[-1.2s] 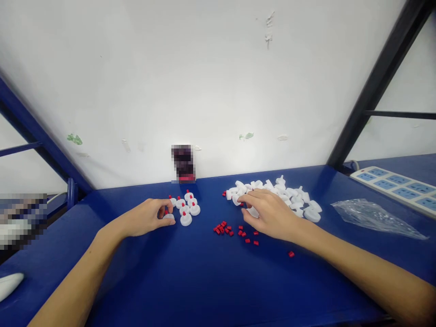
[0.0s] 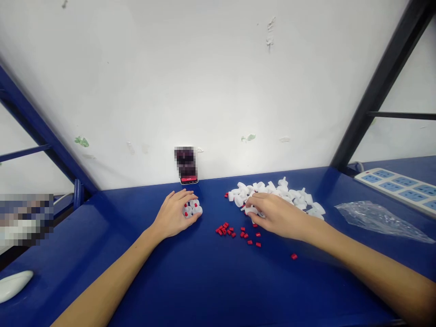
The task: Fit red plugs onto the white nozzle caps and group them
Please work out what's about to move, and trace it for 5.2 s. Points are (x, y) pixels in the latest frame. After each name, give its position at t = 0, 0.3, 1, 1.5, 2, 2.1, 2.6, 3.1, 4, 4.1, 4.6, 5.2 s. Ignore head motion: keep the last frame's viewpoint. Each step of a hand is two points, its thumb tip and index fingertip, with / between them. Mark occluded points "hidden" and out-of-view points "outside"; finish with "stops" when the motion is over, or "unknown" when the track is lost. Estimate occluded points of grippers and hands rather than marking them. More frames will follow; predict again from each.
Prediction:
white nozzle cap: (251, 210) (246, 212) (246, 205) (239, 210) (233, 222) (234, 222) (232, 227) (237, 239) (235, 257) (233, 256) (227, 243) (212, 217)
small red plug: hidden hidden hidden hidden (220, 222) (220, 223) (220, 227) (225, 234) (224, 241) (223, 239) (220, 230) (211, 210)
left hand: (200, 214)/(198, 199) (195, 208)/(194, 202) (215, 233)/(221, 224) (216, 232)/(219, 232) (219, 226)/(220, 226) (218, 227)/(221, 225) (217, 229)/(222, 226) (221, 236)/(227, 234) (242, 289)/(238, 216) (246, 276)/(242, 229) (237, 247)/(237, 232) (215, 220)/(219, 208)
right hand: (251, 212)/(250, 214) (248, 213)/(246, 213) (246, 209)/(243, 205) (243, 216)/(242, 218) (235, 233)/(224, 214) (234, 235)/(225, 220) (233, 239)/(225, 223) (233, 241)/(219, 236) (237, 258)/(225, 251) (237, 259)/(225, 256) (232, 245)/(219, 245) (240, 221)/(230, 214)

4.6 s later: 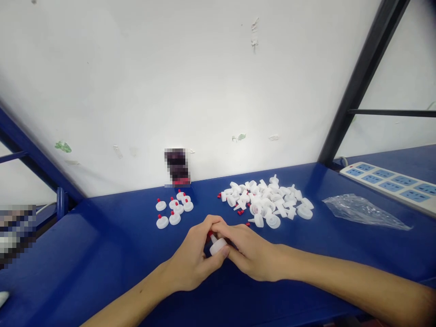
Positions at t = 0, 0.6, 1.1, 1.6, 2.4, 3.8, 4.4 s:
white nozzle cap: (218, 246) (204, 219) (193, 220) stops
small red plug: (211, 233) (203, 213) (196, 213) (190, 213) stops
white nozzle cap: hidden hidden hidden (234, 201) (235, 220) (230, 216) (226, 230)
left hand: (228, 249)/(229, 234) (207, 222)/(211, 210) (201, 223)/(205, 216) (211, 237)/(216, 236) (211, 243)/(220, 241) (201, 234)/(209, 234) (214, 227)/(213, 225)
right hand: (224, 248)/(211, 249) (232, 222)/(222, 215) (241, 211)/(234, 206) (242, 209)/(230, 208) (233, 215)/(231, 214) (230, 224)/(226, 209) (228, 238)/(221, 220)

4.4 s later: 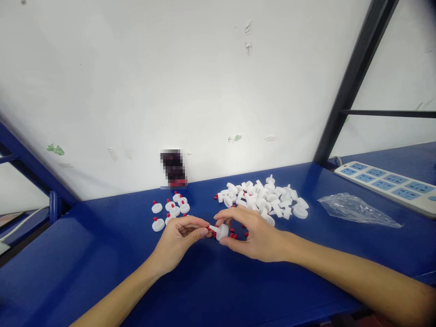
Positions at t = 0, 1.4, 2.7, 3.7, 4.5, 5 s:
white nozzle cap: (221, 232) (220, 252) (226, 267) (192, 222) (194, 220) (196, 219)
small red plug: (208, 227) (212, 238) (221, 245) (194, 216) stops
white nozzle cap: hidden hidden hidden (240, 204) (242, 201) (229, 210)
left hand: (209, 229)/(209, 227) (211, 237)/(210, 237) (233, 280)/(226, 248) (195, 225)/(199, 218) (199, 223)/(205, 221) (208, 240)/(214, 240)
right hand: (223, 239)/(216, 222) (224, 246)/(222, 243) (220, 288)/(221, 256) (240, 208)/(234, 198) (243, 204)/(243, 208) (235, 215)/(234, 219)

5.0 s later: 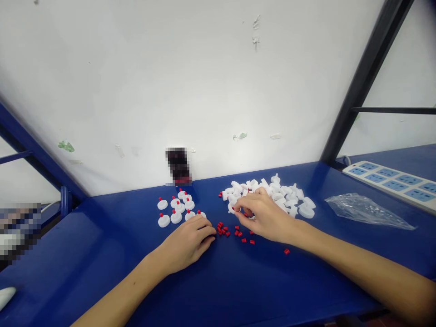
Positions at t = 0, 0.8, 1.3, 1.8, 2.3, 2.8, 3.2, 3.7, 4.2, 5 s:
white nozzle cap: (234, 208) (232, 209) (233, 213) (236, 215) (232, 212) (229, 227) (232, 233) (246, 240) (243, 244) (236, 242)
small red plug: hidden hidden hidden hidden hidden (214, 226) (217, 233) (235, 247) (227, 249) (224, 244)
left hand: (212, 237)/(218, 237) (207, 234)/(213, 240) (210, 234)/(219, 233) (210, 236)/(217, 238) (212, 229)/(214, 232) (214, 230)/(214, 227) (214, 236)/(219, 241) (232, 251)/(232, 264) (225, 253)/(226, 264) (215, 248)/(218, 260)
right hand: (240, 213)/(239, 217) (238, 216)/(239, 220) (239, 220)/(243, 224) (243, 223)/(235, 219) (237, 219)/(228, 213) (234, 236)/(221, 224) (236, 243)/(220, 230) (238, 251)/(234, 238) (241, 271)/(238, 235) (229, 240)/(240, 247)

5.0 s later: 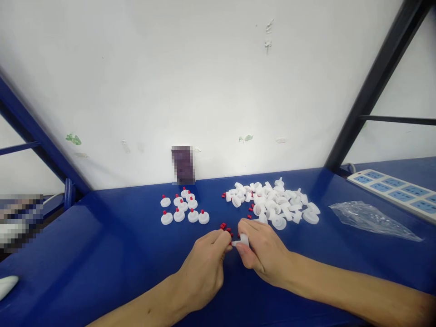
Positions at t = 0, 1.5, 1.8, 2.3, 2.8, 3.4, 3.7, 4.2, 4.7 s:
white nozzle cap: (243, 242) (197, 225) (195, 220) hidden hidden (194, 219) stops
small red plug: (230, 243) (194, 220) (192, 215) stops
white nozzle cap: hidden (240, 202) (241, 203) (240, 211) (236, 225) (236, 233) (235, 237) (235, 241) (233, 242)
left hand: (221, 247)/(224, 259) (197, 222)/(188, 226) (195, 217)/(188, 220) (218, 248)/(221, 246) (222, 236)/(226, 230) (217, 237)/(224, 236) (222, 235)/(226, 234) (224, 237)/(229, 240) (225, 238)/(226, 239)
right hand: (236, 239)/(247, 247) (245, 206)/(241, 202) (240, 204)/(241, 201) (244, 210)/(235, 209) (241, 225)/(233, 225) (237, 232)/(233, 233) (234, 237)/(232, 236) (234, 241)/(232, 241) (231, 239)/(231, 242)

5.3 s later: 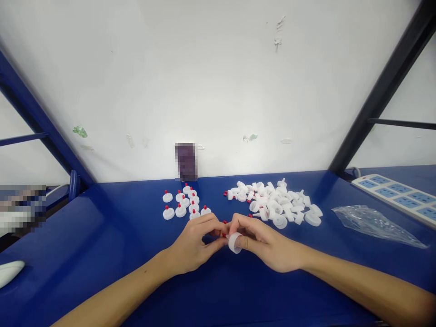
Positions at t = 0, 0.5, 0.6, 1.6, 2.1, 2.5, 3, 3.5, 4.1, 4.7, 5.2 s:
white nozzle cap: (234, 243) (233, 240) (231, 237) (231, 251) (230, 250) (229, 261) (229, 263) (231, 247) (205, 227) hidden hidden
small red plug: (224, 235) (224, 233) (224, 233) (223, 233) (222, 235) (220, 246) (221, 247) (223, 233) (207, 223) (199, 212) (199, 212)
white nozzle cap: hidden hidden hidden hidden hidden hidden hidden hidden (256, 207) (243, 203) (240, 208)
left hand: (227, 239)/(227, 240) (226, 234)/(226, 238) (225, 233)/(226, 239) (231, 265)/(223, 243) (226, 250)/(218, 248) (227, 263)/(217, 260) (221, 261)/(214, 262) (228, 242)/(224, 249) (207, 222)/(200, 230) (215, 227)/(214, 221) (220, 231)/(223, 232)
right hand: (231, 239)/(237, 244) (229, 237)/(236, 239) (227, 236)/(234, 238) (238, 244)/(232, 247) (234, 239)/(233, 244) (234, 254)/(234, 257) (232, 257)/(234, 259) (232, 247)/(231, 243) (255, 210)/(255, 208) (245, 209)/(243, 211) (245, 207)/(247, 215)

